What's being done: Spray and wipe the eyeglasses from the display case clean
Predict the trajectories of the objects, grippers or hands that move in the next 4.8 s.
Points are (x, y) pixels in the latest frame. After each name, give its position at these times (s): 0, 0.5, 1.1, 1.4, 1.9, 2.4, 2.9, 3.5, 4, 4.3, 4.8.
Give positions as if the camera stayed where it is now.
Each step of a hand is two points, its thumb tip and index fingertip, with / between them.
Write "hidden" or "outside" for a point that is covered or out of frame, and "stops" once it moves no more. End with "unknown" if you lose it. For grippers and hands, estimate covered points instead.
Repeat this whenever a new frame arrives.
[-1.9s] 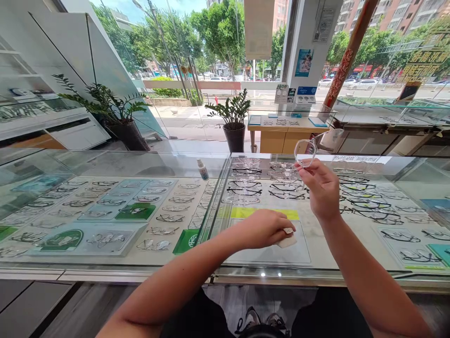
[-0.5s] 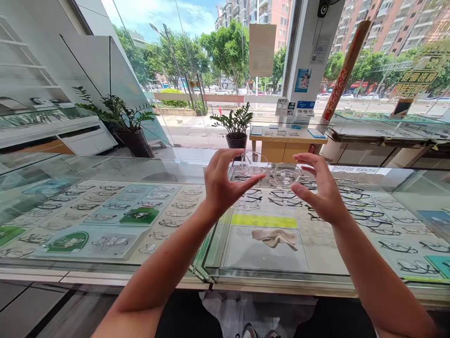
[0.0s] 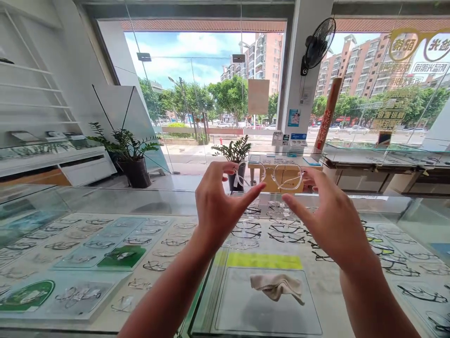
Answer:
clear-framed eyeglasses: (270, 176) (267, 174) (267, 173) (268, 172) (269, 172) (270, 170) (270, 169) (268, 169) (267, 170) (265, 168) (264, 168)
left hand: (265, 187)/(238, 171) (264, 183)/(242, 171) (260, 179)/(245, 166) (259, 179)/(243, 164) (261, 180)/(245, 166) (260, 180)/(246, 167) (259, 180)/(246, 168) (258, 179)/(246, 170) (258, 178)/(242, 169) (255, 178)/(240, 160) (257, 179)/(243, 164)
right hand: (283, 196)/(298, 169) (282, 185)/(291, 170) (282, 183)/(289, 171) (283, 182)/(290, 169) (285, 181)/(290, 169) (287, 181)/(293, 167) (286, 180)/(292, 163) (285, 178)/(289, 165) (283, 179)/(289, 170) (281, 180)/(289, 165) (281, 179)/(287, 165)

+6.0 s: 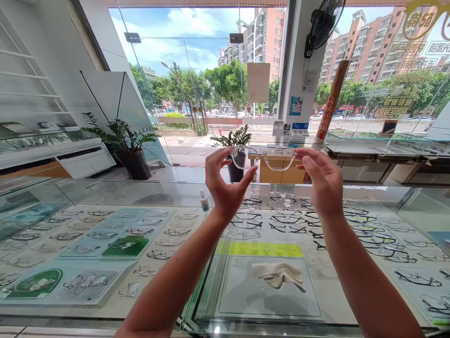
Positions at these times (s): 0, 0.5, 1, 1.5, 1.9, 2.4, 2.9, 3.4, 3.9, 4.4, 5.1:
clear-framed eyeglasses: (263, 158) (264, 160) (267, 161) (275, 175) (275, 178) (277, 179) (278, 177) (296, 199) (300, 229) (297, 233) (291, 238)
left hand: (254, 169)/(230, 151) (258, 170)/(236, 153) (258, 171)/(238, 152) (269, 180)/(264, 158) (271, 185)/(265, 157) (272, 184)/(263, 154) (285, 187)/(281, 189) (286, 204)/(285, 207) (289, 233)/(286, 237) (291, 236)/(286, 241) (288, 224)/(287, 228)
right hand: (303, 159)/(297, 153) (302, 158)/(295, 156) (299, 159)/(293, 156) (281, 175)/(278, 174) (280, 180)/(277, 179) (280, 180)/(279, 179) (282, 187)/(278, 183) (322, 184)/(336, 209) (325, 182)/(335, 207) (316, 184)/(330, 210) (314, 185)/(326, 207)

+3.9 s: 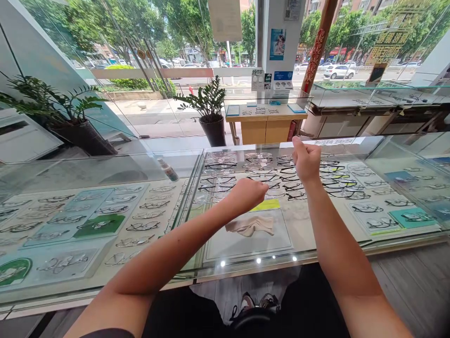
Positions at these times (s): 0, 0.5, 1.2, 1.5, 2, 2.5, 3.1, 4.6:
clear-framed eyeglasses: (270, 187) (268, 191) (262, 196) (262, 196) (262, 196) hidden hidden hidden
black-framed eyeglasses: (263, 177) (263, 177) (265, 179) (265, 174) (234, 161) (235, 171) stops
left hand: (261, 192)/(259, 196) (262, 195)/(259, 199) (260, 184)/(261, 188) (259, 175)/(259, 177) (231, 163)/(231, 166) (232, 174)/(231, 177) stops
right hand: (293, 136)/(303, 162) (284, 139)/(297, 166) (281, 140)/(294, 163) (299, 134)/(302, 154) (282, 143)/(286, 161) (244, 174)/(249, 178) (234, 183)/(241, 185) (244, 179)/(235, 174)

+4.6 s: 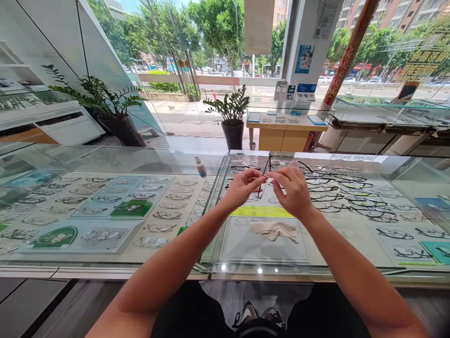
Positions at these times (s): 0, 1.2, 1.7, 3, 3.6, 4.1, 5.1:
black-framed eyeglasses: (265, 175) (243, 165) (269, 175) (275, 173) (279, 171) (279, 170) (275, 176)
small spray bottle: (201, 167) (201, 167) (201, 167) (201, 167) (200, 167) (237, 170) (251, 185)
left hand: (267, 178)/(262, 181) (248, 161)/(243, 165) (269, 182)/(265, 184) (243, 162)/(244, 166) (208, 168)/(201, 164) (233, 151)/(242, 178) (259, 171)/(255, 193)
right hand: (275, 182)/(267, 177) (279, 178)/(280, 183) (262, 189)/(261, 182) (275, 181)/(270, 186) (278, 179)/(272, 181) (278, 177)/(271, 181) (275, 180)/(266, 188)

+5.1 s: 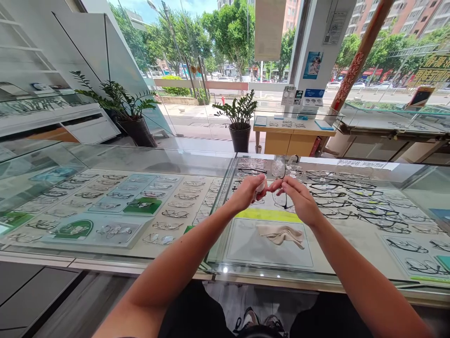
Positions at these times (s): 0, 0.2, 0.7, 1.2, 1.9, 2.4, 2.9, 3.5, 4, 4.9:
black-framed eyeglasses: (283, 179) (287, 175) (289, 176) (291, 173) (295, 171) (311, 166) (308, 165) (298, 170) (280, 180) (276, 184)
beige cleaning cloth: (281, 235) (281, 235) (281, 235) (281, 235) (281, 235) (281, 235) (292, 227) (264, 186) (263, 180) (271, 180)
small spray bottle: (259, 187) (263, 193) (258, 182) (213, 164) (215, 168) stops
left hand: (266, 173)/(261, 195) (274, 182)/(261, 203) (261, 169)/(257, 189) (220, 167)/(216, 164) (216, 161)/(200, 155) (294, 235)/(293, 225) (296, 222)/(290, 223) (260, 168)/(252, 174) (263, 166)/(254, 172) (274, 178)/(268, 180)
right hand: (282, 183)/(273, 191) (287, 178)/(278, 185) (289, 176)/(281, 182) (294, 173)/(286, 178) (297, 170)/(289, 176) (310, 163)/(302, 168) (309, 163)/(301, 168) (299, 170)/(290, 176) (280, 182)/(272, 191) (274, 189)/(268, 199)

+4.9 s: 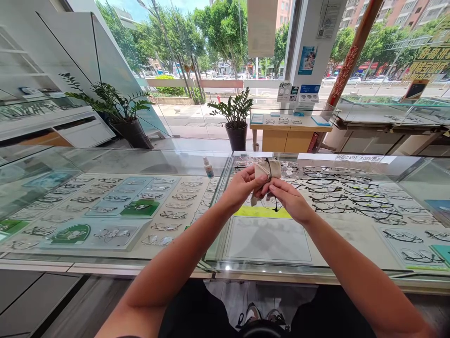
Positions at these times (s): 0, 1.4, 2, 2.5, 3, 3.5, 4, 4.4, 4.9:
black-framed eyeglasses: (271, 181) (272, 182) (270, 189) (272, 184) (274, 184) (270, 189) (285, 170) (279, 173) (280, 174)
beige cleaning cloth: (266, 177) (264, 181) (259, 190) (263, 184) (264, 187) (257, 192) (270, 194) (271, 197) (270, 199)
left hand: (269, 175)/(263, 177) (264, 181)/(266, 175) (262, 168)/(257, 181) (269, 182)/(266, 177) (262, 172)/(265, 176) (262, 168)/(259, 181) (268, 174)/(270, 185) (272, 180)/(276, 190) (276, 186)/(277, 190)
right hand: (269, 185)/(263, 196) (273, 185)/(267, 195) (269, 189)/(264, 201) (272, 187)/(267, 198) (273, 185)/(268, 194) (268, 188)/(265, 200) (287, 172)/(280, 177) (278, 177)/(270, 179) (279, 175)/(270, 176)

